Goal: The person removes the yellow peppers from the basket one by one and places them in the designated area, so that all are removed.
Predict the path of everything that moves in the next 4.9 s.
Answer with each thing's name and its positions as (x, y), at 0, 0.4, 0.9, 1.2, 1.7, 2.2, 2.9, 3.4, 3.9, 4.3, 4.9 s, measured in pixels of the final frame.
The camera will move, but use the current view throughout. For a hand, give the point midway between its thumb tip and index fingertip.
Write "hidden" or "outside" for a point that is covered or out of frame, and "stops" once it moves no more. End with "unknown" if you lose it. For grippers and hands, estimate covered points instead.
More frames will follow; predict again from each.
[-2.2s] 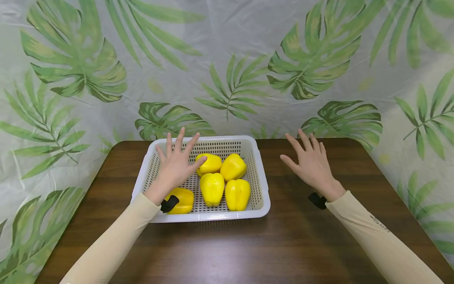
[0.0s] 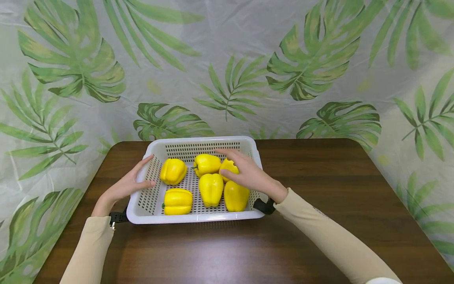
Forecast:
yellow bell pepper: (211, 190) (211, 190) (211, 190) (211, 190) (208, 191) (208, 192) (205, 188) (208, 181) (223, 169) (236, 161) (256, 151)
right hand: (220, 161) (217, 164) (215, 172) (213, 177) (208, 183) (208, 184) (206, 178) (211, 171) (226, 158) (240, 150) (263, 141)

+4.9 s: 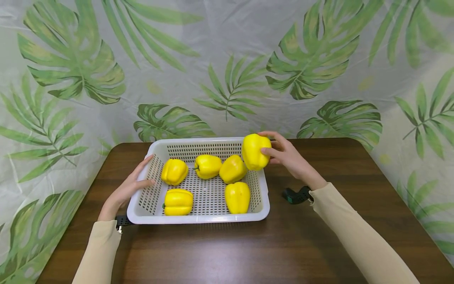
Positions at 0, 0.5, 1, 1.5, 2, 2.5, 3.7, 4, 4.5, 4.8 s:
yellow bell pepper: (256, 151) (269, 150) (277, 153) (281, 154) (282, 158) (281, 161) stops
right hand: (263, 141) (275, 140) (284, 142) (286, 144) (287, 149) (286, 153) (293, 150) (296, 147) (288, 146) (279, 147)

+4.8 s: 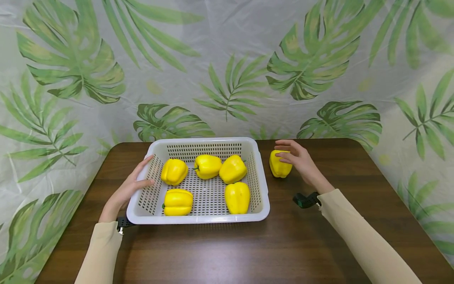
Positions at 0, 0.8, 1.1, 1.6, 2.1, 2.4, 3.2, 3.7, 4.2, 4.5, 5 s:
yellow bell pepper: (238, 198) (238, 198) (238, 198) (238, 198) (238, 198) (234, 198) (232, 198) (230, 198) (230, 198) (227, 196) (228, 185)
right hand: (280, 147) (257, 156) (247, 161) (237, 172) (232, 180) (231, 184) (229, 192) (229, 194) (229, 193) (226, 186) (229, 174)

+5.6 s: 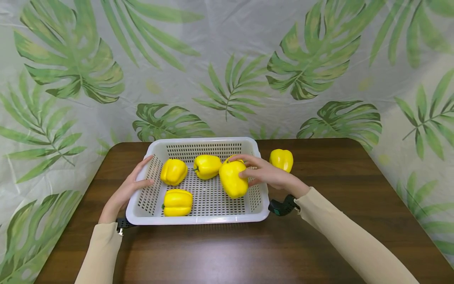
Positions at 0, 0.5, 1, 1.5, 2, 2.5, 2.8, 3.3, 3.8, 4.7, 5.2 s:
yellow bell pepper: (234, 179) (243, 175) (252, 170) (261, 167) (271, 164) (281, 165) (287, 167) (297, 167) (304, 166) (310, 168) (307, 164)
right hand: (238, 167) (246, 162) (257, 157) (267, 155) (278, 153) (287, 154) (292, 156) (302, 156) (309, 155) (316, 156) (314, 153)

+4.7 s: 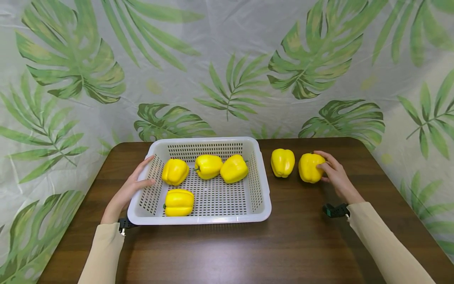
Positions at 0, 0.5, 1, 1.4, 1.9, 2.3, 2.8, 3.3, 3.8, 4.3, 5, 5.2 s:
right hand: (318, 156) (315, 153) (312, 153) (313, 152) (319, 151) (316, 150) (300, 148) (281, 146) (260, 144) (236, 148) (213, 163) (207, 168)

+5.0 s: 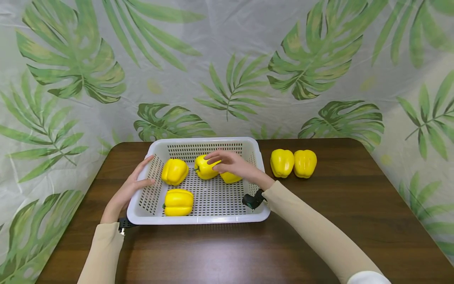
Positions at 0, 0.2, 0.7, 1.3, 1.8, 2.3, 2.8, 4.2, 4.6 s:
yellow bell pepper: (179, 203) (179, 203) (179, 203) (179, 203) (179, 203) (178, 203) (178, 202) (182, 195) (183, 189)
right hand: (213, 163) (206, 168) (191, 182) (181, 195) (180, 198) (182, 200) (181, 199) (183, 187) (184, 182)

